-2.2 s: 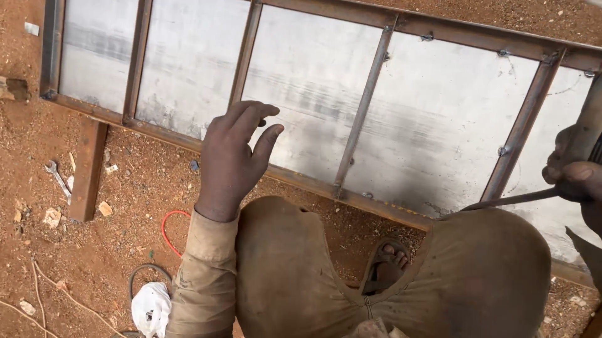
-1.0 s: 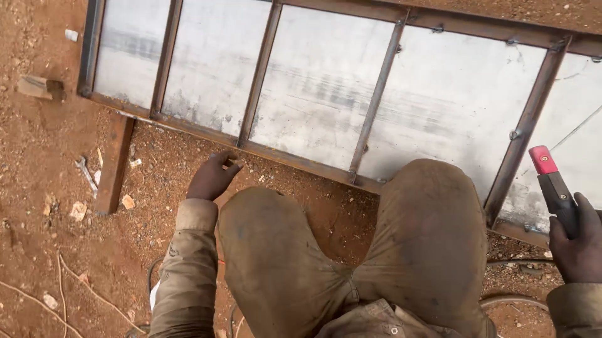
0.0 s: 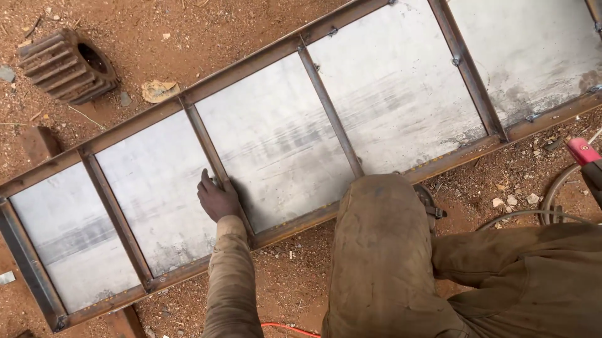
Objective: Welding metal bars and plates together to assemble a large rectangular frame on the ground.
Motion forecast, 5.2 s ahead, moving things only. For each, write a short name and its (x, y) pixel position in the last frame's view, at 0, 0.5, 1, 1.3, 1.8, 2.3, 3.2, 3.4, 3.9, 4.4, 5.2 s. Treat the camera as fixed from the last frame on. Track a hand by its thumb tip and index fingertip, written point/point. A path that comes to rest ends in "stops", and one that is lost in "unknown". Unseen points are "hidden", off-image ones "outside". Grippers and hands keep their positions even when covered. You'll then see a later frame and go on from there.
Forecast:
red-tipped electrode holder with welding rod: (591, 167) (544, 168) (505, 169) (483, 170) (345, 219) (319, 222) (321, 213) (313, 214) stops
left hand: (228, 177)/(207, 168) (237, 143)/(216, 138) (234, 139)/(214, 135) (231, 135)/(209, 124) (220, 137)/(204, 127) (235, 140)/(233, 125) (239, 137)/(242, 128) stops
right hand: (570, 218)/(580, 207) (422, 176)/(427, 172) (429, 184)/(435, 179) (467, 202)/(471, 190) (354, 241)/(367, 222) (327, 240)/(337, 224) (326, 234)/(339, 220) (320, 234)/(333, 219) stops

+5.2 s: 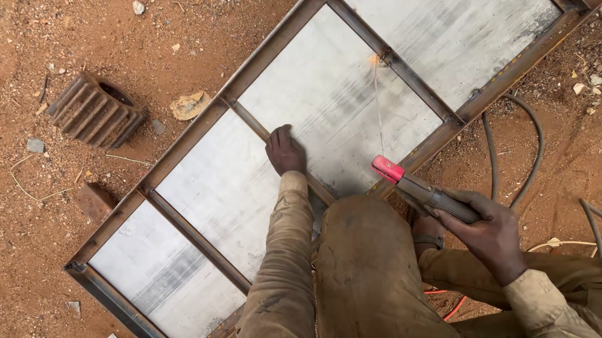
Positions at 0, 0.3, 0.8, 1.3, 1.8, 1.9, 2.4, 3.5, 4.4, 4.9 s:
red-tipped electrode holder with welding rod: (422, 192) (424, 192) (422, 191) (419, 192) (417, 193) (417, 192) (417, 192) (412, 193) (545, 162) (581, 153)
left hand: (289, 139)/(290, 127) (289, 139)/(290, 127) (289, 138)/(289, 127) (289, 138)/(289, 127) (288, 139)/(289, 127) (288, 139)/(289, 128) (288, 138)/(290, 128) (287, 140)/(288, 129) (283, 132)/(284, 121) (295, 123)/(293, 113)

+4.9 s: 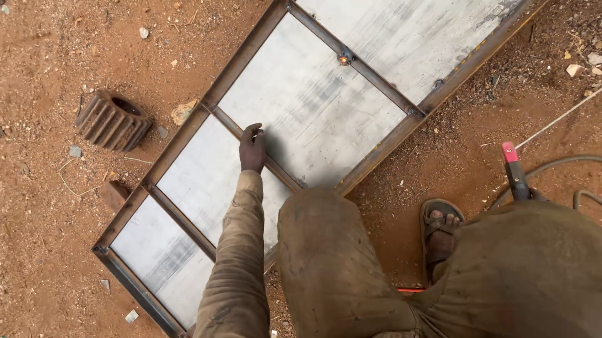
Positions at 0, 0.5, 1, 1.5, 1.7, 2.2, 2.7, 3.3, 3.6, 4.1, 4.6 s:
red-tipped electrode holder with welding rod: (515, 177) (530, 173) (523, 238) (523, 238) (523, 238) (523, 238) (523, 238) (523, 238) (523, 238) (523, 238) (511, 214)
rectangular steel frame with sheet panel: (320, 92) (320, 92) (320, 92) (336, 125) (336, 123) (343, 116) (342, 122) (340, 121) (344, 122) (348, 122) (347, 127)
round wooden handle: hidden hidden hidden hidden hidden hidden (461, 154) (421, 189) hidden hidden hidden
left hand: (259, 132)/(259, 124) (303, 182)/(293, 175) (301, 236)/(314, 235) (302, 240)/(310, 230) (308, 238)/(312, 230) (314, 237)/(315, 231) (317, 240)/(320, 236) (318, 240)/(319, 235) (319, 240)/(320, 237) (317, 239)/(319, 235) (323, 240)/(321, 235)
right hand: (555, 197)/(575, 188) (489, 187)/(516, 176) (455, 145)/(471, 130) (493, 123)/(506, 109) (500, 116)/(506, 108) (484, 114)/(507, 97) (454, 161)/(470, 157) (419, 207)/(424, 189) (385, 195)/(392, 188) (380, 197)/(385, 189) (486, 203)/(498, 200)

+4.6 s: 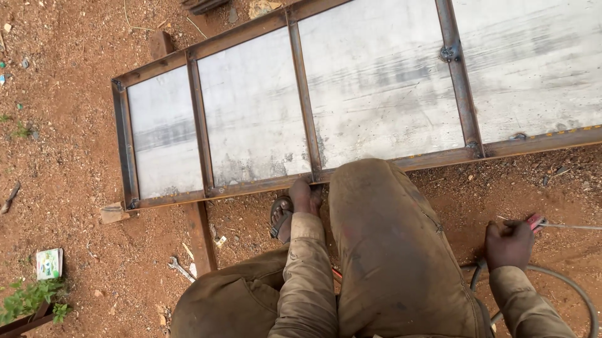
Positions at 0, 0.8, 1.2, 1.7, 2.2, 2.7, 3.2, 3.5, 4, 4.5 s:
red-tipped electrode holder with welding rod: (523, 228) (537, 247) (410, 139) (317, 117) (349, 105) (337, 103) (345, 99) (347, 92) (345, 74) (349, 70)
left hand: (307, 179)/(308, 174) (304, 175)/(305, 173) (292, 173)/(300, 176) (288, 173)/(293, 179) (285, 175)/(291, 177) (287, 175)/(290, 181) (282, 177)/(275, 190) (300, 148)/(280, 147) (385, 109)/(382, 102) (382, 105)/(386, 100)
right hand: (488, 223)/(501, 226) (518, 237)/(517, 242) (459, 146)/(472, 110) (395, 115)/(399, 96) (420, 108)/(423, 88) (410, 104)/(415, 84) (415, 100)/(419, 81) stops

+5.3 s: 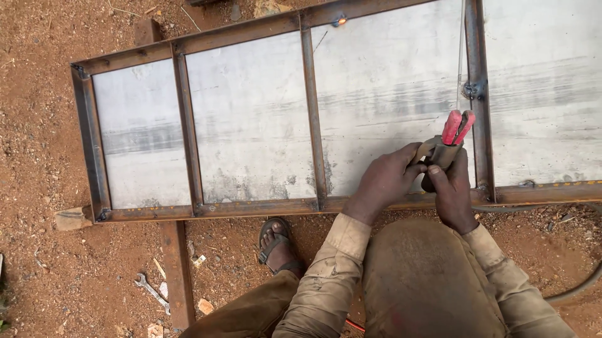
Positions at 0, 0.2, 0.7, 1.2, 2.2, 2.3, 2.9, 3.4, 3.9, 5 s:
red-tipped electrode holder with welding rod: (448, 148) (448, 139) (408, 138) (394, 133) (392, 133) (392, 133) (390, 133) (389, 134) (414, 132) (440, 187)
left hand: (424, 167)/(424, 148) (422, 169)/(425, 139) (381, 141)/(386, 133) (361, 132)/(373, 129) (362, 133)/(371, 129) (361, 133)/(369, 130) (360, 132)/(371, 129) (358, 134)/(370, 131) (364, 133)/(377, 127) (270, 150)/(270, 147)
right hand: (435, 167)/(436, 150) (420, 155)/(426, 146) (383, 137)/(380, 136) (367, 133)/(370, 132) (368, 134)/(369, 131) (367, 134)/(368, 132) (366, 134)/(368, 130) (365, 134)/(368, 130) (388, 140)/(391, 133) (434, 202)/(442, 187)

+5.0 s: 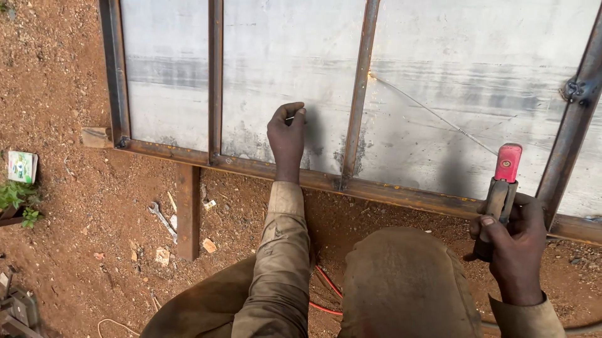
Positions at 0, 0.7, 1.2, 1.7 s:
left hand: (304, 112)/(305, 108) (345, 123)/(342, 116) (346, 125)/(343, 118) (330, 117)/(330, 112)
right hand: (486, 215)/(501, 199) (479, 212)/(493, 198) (474, 212)/(493, 196) (473, 215)/(497, 195)

